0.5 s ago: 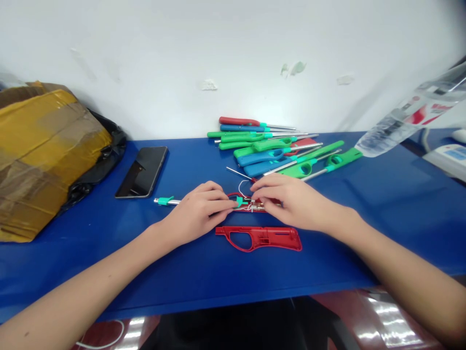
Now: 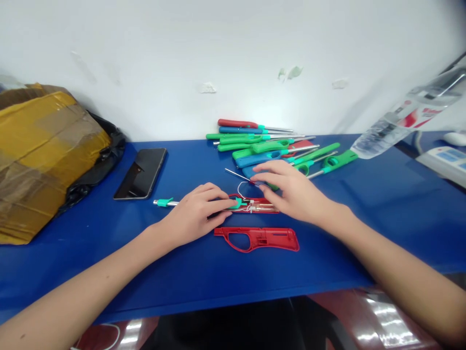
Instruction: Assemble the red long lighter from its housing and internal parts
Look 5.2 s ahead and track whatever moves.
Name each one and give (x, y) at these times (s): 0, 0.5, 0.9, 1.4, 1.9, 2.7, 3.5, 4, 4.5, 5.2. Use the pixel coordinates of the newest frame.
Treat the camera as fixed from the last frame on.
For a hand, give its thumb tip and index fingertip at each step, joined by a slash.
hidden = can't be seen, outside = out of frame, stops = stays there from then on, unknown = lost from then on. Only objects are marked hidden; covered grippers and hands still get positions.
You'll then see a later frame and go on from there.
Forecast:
left hand: (229, 213)/(238, 206) (229, 213)/(239, 208) (229, 213)/(239, 207) (229, 213)/(240, 207) (228, 213)/(239, 207) (229, 213)/(239, 206) (229, 212)/(239, 207) (229, 211)/(239, 207) (231, 211)/(240, 208) (228, 210)/(235, 195)
right hand: (264, 187)/(250, 183) (256, 183)/(242, 183) (250, 184)/(247, 188) (258, 181)/(252, 184) (263, 184)/(250, 186) (260, 182)/(250, 184) (258, 203)/(249, 205) (261, 200)/(249, 208) (256, 201)/(239, 205) (234, 205)/(228, 204)

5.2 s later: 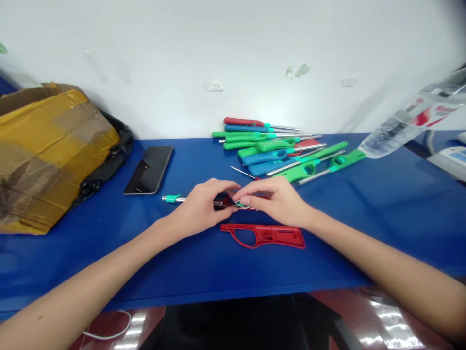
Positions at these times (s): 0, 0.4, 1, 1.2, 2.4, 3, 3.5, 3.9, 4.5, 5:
red lighter housing half with green trigger and wiring: (245, 202) (237, 203) (238, 203) (239, 206) (253, 210) (244, 199) (244, 205) (246, 205) (249, 201) (251, 199)
metal lighter nozzle tube with green tip: (182, 199) (200, 204) (217, 203) (205, 193) (210, 191) (224, 191) (223, 196) (222, 194) stops
left hand: (234, 207)/(241, 192) (214, 210)/(222, 202) (213, 204)/(220, 203) (216, 205)/(226, 204) (220, 207)/(229, 208) (214, 196)/(228, 187) (217, 200)/(232, 193) (216, 198)/(233, 196) (213, 199)/(228, 190) (213, 196)/(227, 188)
right hand: (241, 201)/(235, 201) (239, 204)/(230, 205) (239, 206)/(230, 207) (240, 205)/(232, 206) (262, 218)/(243, 205) (265, 206)/(242, 195) (271, 217)/(242, 200) (271, 213)/(242, 201) (275, 215)/(246, 196) (280, 208)/(252, 195)

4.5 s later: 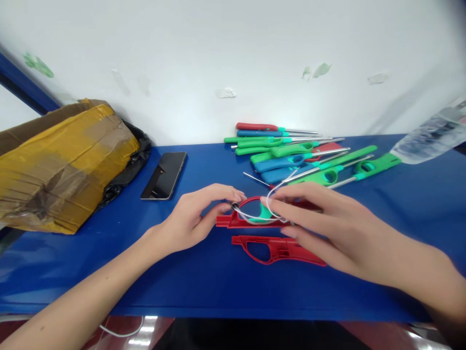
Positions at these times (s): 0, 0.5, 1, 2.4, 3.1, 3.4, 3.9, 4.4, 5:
red lighter housing half with green trigger and wiring: (263, 213) (266, 210) (266, 210) (265, 211) (267, 213) (264, 213) (274, 213) (251, 199) (250, 200)
metal lighter nozzle tube with green tip: (234, 204) (233, 201) (233, 200) (208, 188) (197, 193) (221, 190) (255, 222) (254, 231) (253, 233)
left hand: (225, 208)/(241, 200) (225, 205)/(240, 198) (223, 204)/(238, 199) (232, 209)/(241, 207) (233, 211)/(244, 208) (239, 235)/(247, 234) (244, 221)/(246, 214) stops
right hand: (293, 229)/(260, 208) (299, 223)/(267, 206) (302, 222)/(270, 208) (283, 206)/(274, 200) (191, 193)/(192, 195) (215, 183)/(205, 180) (261, 228)/(245, 223) (260, 233)/(245, 231) (258, 236)/(245, 234)

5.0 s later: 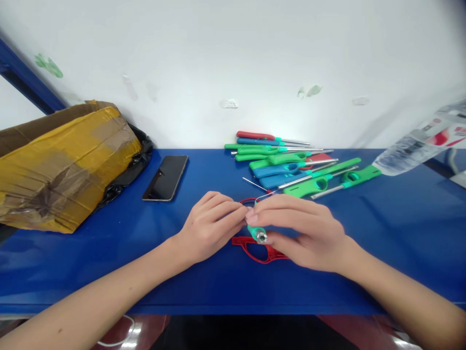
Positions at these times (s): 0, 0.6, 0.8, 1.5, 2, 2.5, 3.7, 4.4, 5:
red lighter housing half with green trigger and wiring: (252, 202) (252, 202) (252, 202) (270, 213) (268, 209) (265, 207) stops
metal lighter nozzle tube with green tip: (256, 231) (255, 231) (254, 230) (240, 210) (226, 197) (218, 188) (215, 192) (223, 193) (233, 201)
left hand: (244, 220)/(249, 217) (244, 221)/(250, 217) (244, 222)/(249, 216) (239, 214)/(247, 209) (235, 204)/(240, 199) (234, 192)/(226, 189) (219, 193)/(222, 195) (227, 197)/(228, 194) (229, 203)/(236, 201)
right hand: (261, 232)/(250, 230) (261, 234)/(249, 229) (261, 234)/(250, 228) (258, 222)/(247, 203) (261, 211)/(251, 206) (265, 209)/(256, 205) (267, 213)/(253, 204) (266, 214)/(261, 211) (271, 189)/(266, 194)

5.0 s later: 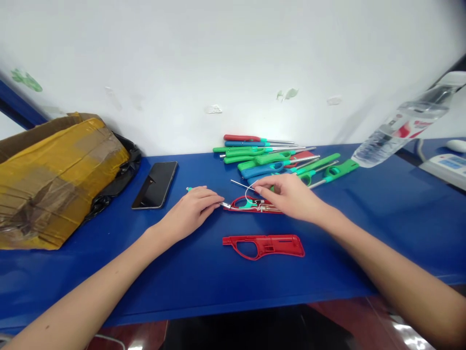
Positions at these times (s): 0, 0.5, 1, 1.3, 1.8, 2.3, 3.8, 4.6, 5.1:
red lighter housing half with green trigger and wiring: (253, 206) (253, 206) (252, 206) (253, 207) (246, 206) (243, 209) (238, 209) (238, 205) (237, 206)
right hand: (257, 189)/(253, 194) (250, 189)/(252, 198) (249, 181)/(247, 187) (246, 186)/(245, 192) (245, 198)/(236, 193) (247, 201)/(235, 195) (239, 206)/(236, 206) (243, 209)/(240, 212) (242, 209)/(237, 214)

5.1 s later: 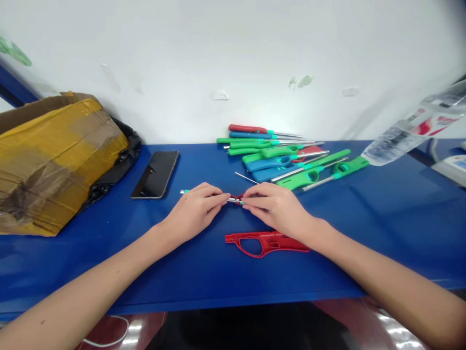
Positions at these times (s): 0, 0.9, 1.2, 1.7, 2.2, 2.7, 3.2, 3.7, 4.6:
red lighter housing half with green trigger and wiring: (241, 199) (258, 202) (255, 203) (255, 208) (251, 208) (249, 209) (250, 208) (257, 211) (255, 210)
metal lighter nozzle tube with green tip: (231, 200) (229, 197) (229, 199) (227, 206) (191, 201) (189, 204) (186, 207) stops
left hand: (224, 201)/(232, 198) (223, 200)/(229, 195) (223, 201)/(231, 196) (228, 211)/(238, 204) (233, 210)/(243, 210) (236, 210)/(240, 212) stops
right hand: (247, 203)/(240, 208) (262, 204)/(255, 197) (264, 206)/(255, 205) (263, 208)/(253, 202) (263, 212)/(254, 211) (261, 214)/(252, 214) (260, 213)/(254, 214) (256, 207)/(247, 208) (256, 210)/(252, 214)

